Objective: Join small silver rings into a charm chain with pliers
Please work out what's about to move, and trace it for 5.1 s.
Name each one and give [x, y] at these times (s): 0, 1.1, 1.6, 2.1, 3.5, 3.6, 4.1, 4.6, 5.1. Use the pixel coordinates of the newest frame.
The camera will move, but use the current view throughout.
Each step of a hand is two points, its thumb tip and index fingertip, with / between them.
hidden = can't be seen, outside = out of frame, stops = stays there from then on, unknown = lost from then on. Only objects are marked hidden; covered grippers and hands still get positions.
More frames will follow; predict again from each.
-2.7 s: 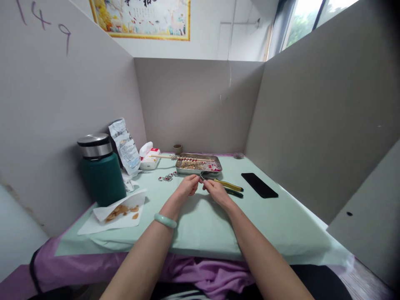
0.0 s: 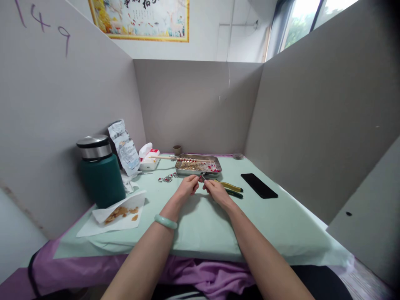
left hand: [200, 177]/[201, 182] [198, 181]/[198, 179] [127, 216]/[132, 219] [114, 211]/[109, 215] [224, 283]/[219, 277] [209, 201]/[211, 211] [200, 180]/[201, 184] stops

